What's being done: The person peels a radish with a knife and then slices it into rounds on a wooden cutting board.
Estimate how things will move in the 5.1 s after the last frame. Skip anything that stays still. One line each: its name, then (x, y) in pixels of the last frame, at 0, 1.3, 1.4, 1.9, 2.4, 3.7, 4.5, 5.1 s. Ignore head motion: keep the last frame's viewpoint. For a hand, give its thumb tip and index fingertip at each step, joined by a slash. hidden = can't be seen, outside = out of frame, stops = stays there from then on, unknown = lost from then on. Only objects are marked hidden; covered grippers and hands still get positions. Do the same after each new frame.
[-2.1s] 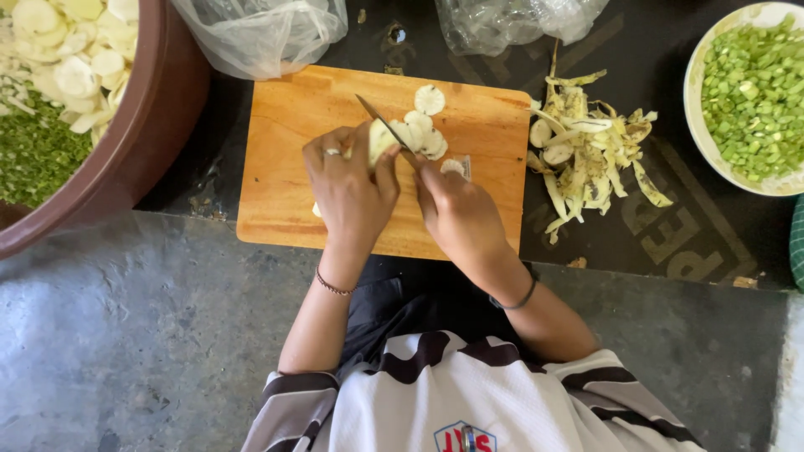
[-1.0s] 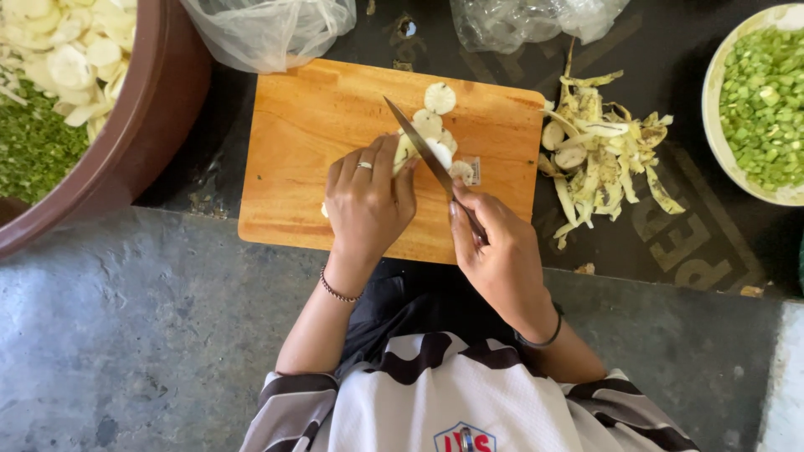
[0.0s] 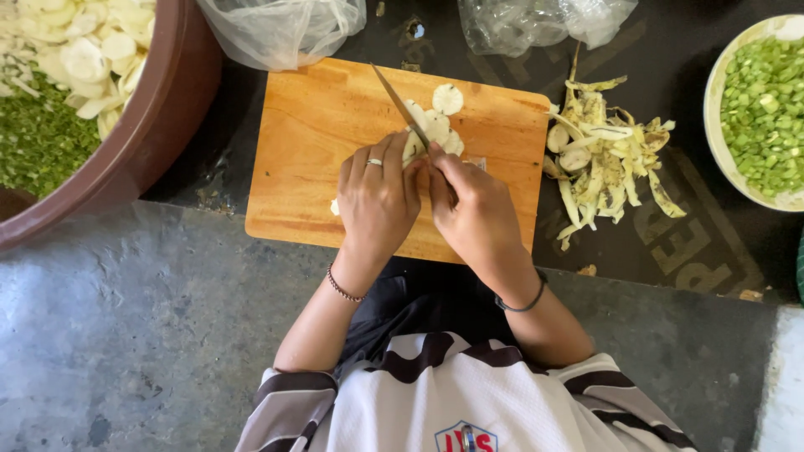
kitchen knife with dark handle: (415, 128) (450, 186) (452, 189) (446, 176) (443, 173) (418, 136) (436, 166) (411, 139)
right hand: (432, 173)/(430, 149) (466, 220)/(469, 209) (463, 226)/(470, 205) (466, 216)/(475, 203) (462, 210)/(470, 197) (436, 179)/(439, 162) (453, 202)/(455, 188) (428, 178)/(426, 161)

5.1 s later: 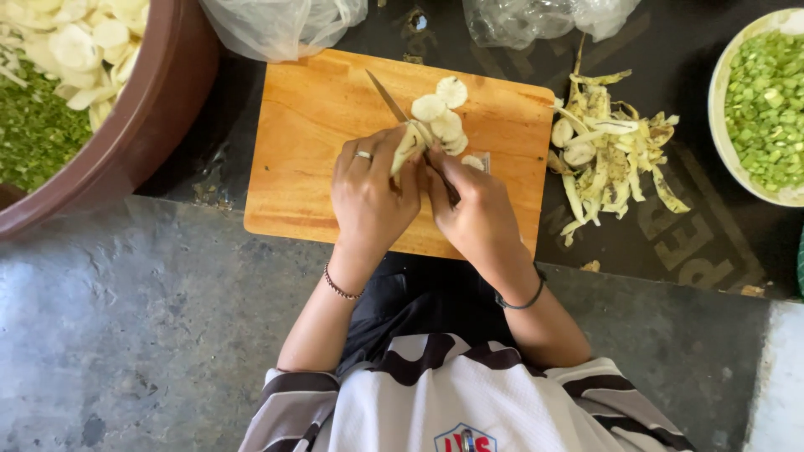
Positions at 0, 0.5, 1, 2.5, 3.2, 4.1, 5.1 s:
kitchen knife with dark handle: (415, 134) (460, 189) (455, 187) (425, 155) (443, 186) (425, 169) (440, 180)
left hand: (406, 156)/(402, 126) (413, 159)/(397, 129) (412, 165)/(396, 137) (407, 165)/(396, 138) (408, 161)/(396, 136) (402, 154)/(386, 130) (403, 164)/(389, 139)
right hand: (431, 174)/(430, 157) (478, 224)/(481, 209) (475, 225)/(480, 208) (443, 197)/(448, 189) (464, 228)/(467, 212) (441, 204)/(439, 188) (460, 218)/(462, 202)

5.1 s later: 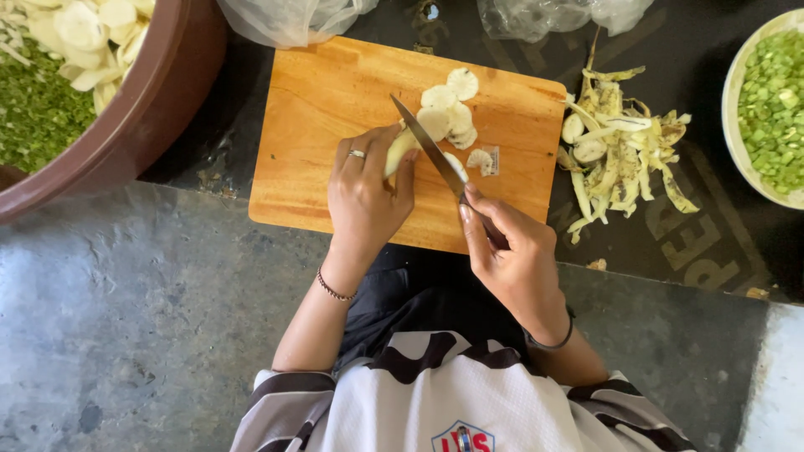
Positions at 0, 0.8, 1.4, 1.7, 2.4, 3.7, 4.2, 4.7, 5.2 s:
kitchen knife with dark handle: (446, 169) (450, 169) (414, 124) (427, 150) (407, 131) (443, 166) (424, 138) (429, 155) (402, 128)
left hand: (409, 151)/(395, 125) (410, 151)/(399, 123) (411, 156)/(402, 127) (407, 153)/(399, 126) (406, 152)/(399, 123) (405, 154)/(390, 122) (404, 155)/(391, 123) (399, 150)/(384, 130) (400, 161)/(392, 143)
right hand: (465, 209)/(467, 193) (469, 208)/(472, 194) (433, 161)/(431, 140) (447, 194)/(448, 172) (424, 172)/(423, 152) (463, 207)/(466, 194) (443, 179)/(444, 161) (446, 194)/(449, 182) (423, 167)/(422, 147)

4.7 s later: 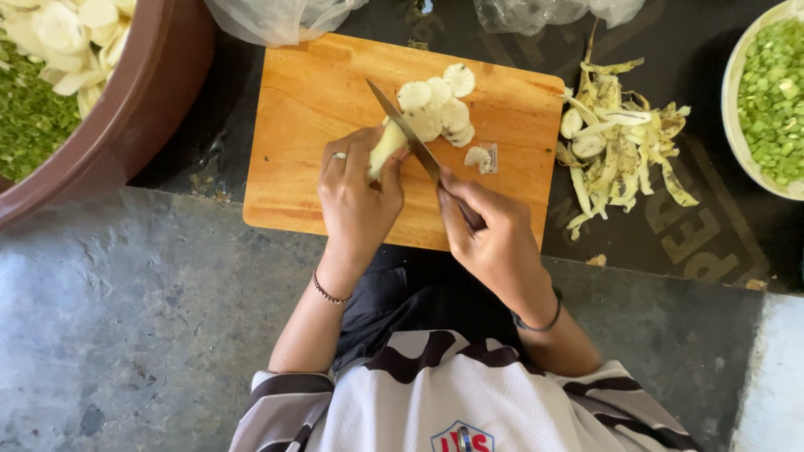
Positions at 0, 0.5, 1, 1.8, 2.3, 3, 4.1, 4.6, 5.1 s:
kitchen knife with dark handle: (425, 156) (397, 128) (430, 183) (434, 180) (449, 178) (437, 175) (406, 138) (412, 147) (422, 167)
left hand: (394, 150)/(379, 130) (396, 162)/(387, 144) (389, 153)/(378, 138) (393, 167)/(384, 131) (388, 153)/(367, 128) (393, 158)/(384, 131) stops
right hand: (443, 195)/(446, 183) (419, 168)/(418, 148) (450, 222)/(452, 206) (454, 214)/(454, 198) (467, 219)/(466, 199) (458, 217)/(462, 203) (429, 192)/(426, 170) (431, 196)/(427, 180) (442, 216)/(435, 193)

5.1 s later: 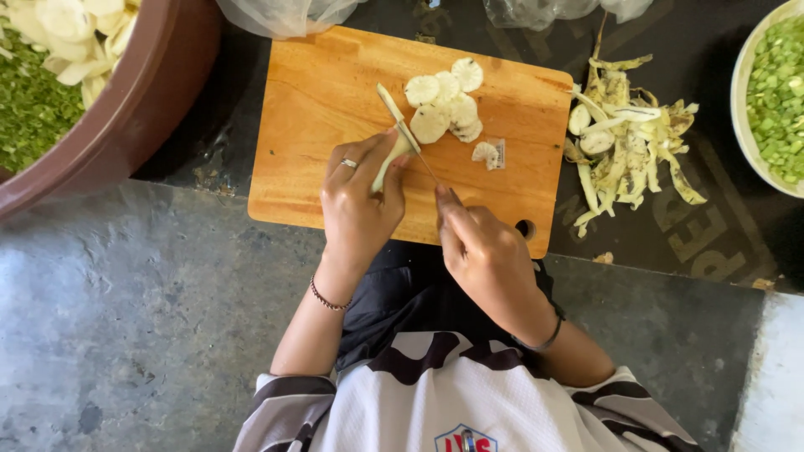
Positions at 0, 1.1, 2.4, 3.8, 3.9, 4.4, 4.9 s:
kitchen knife with dark handle: (426, 164) (452, 193) (442, 183) (403, 133) (405, 136) (432, 173) (409, 146)
left hand: (394, 159)/(392, 131) (415, 167)/(390, 132) (404, 168)/(396, 148) (403, 172)/(401, 148) stops
right hand: (445, 214)/(439, 192) (472, 236)/(472, 223) (458, 223)/(463, 219) (431, 188)/(423, 160) (432, 191)/(423, 162) (461, 223)/(452, 195) (434, 194)/(427, 169)

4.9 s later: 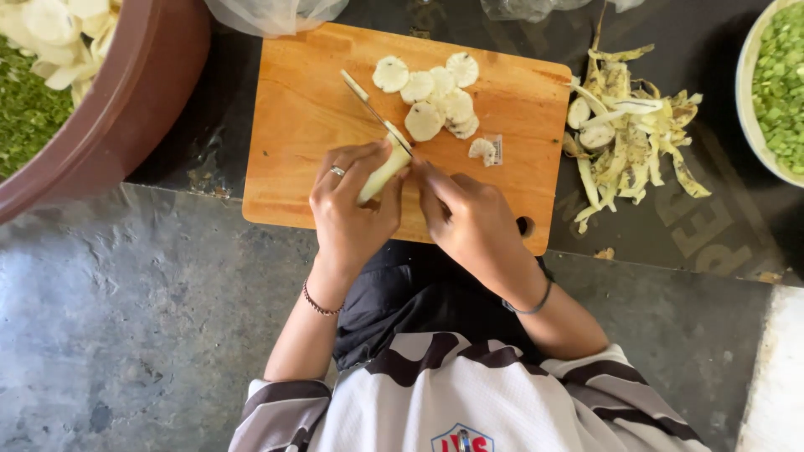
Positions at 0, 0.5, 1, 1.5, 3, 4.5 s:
kitchen knife with dark handle: (398, 141) (422, 160) (430, 172) (417, 162) (393, 140) (421, 175)
left hand: (393, 171)/(386, 147) (389, 164)/(373, 136) (390, 166)/(382, 146) (389, 171)/(385, 146) (385, 166)/(371, 139) (400, 175)/(391, 151)
right hand: (425, 190)/(417, 164) (446, 199)/(446, 185) (454, 212)/(455, 201) (441, 210)/(440, 197) (421, 187)/(414, 165) (443, 228)/(438, 203)

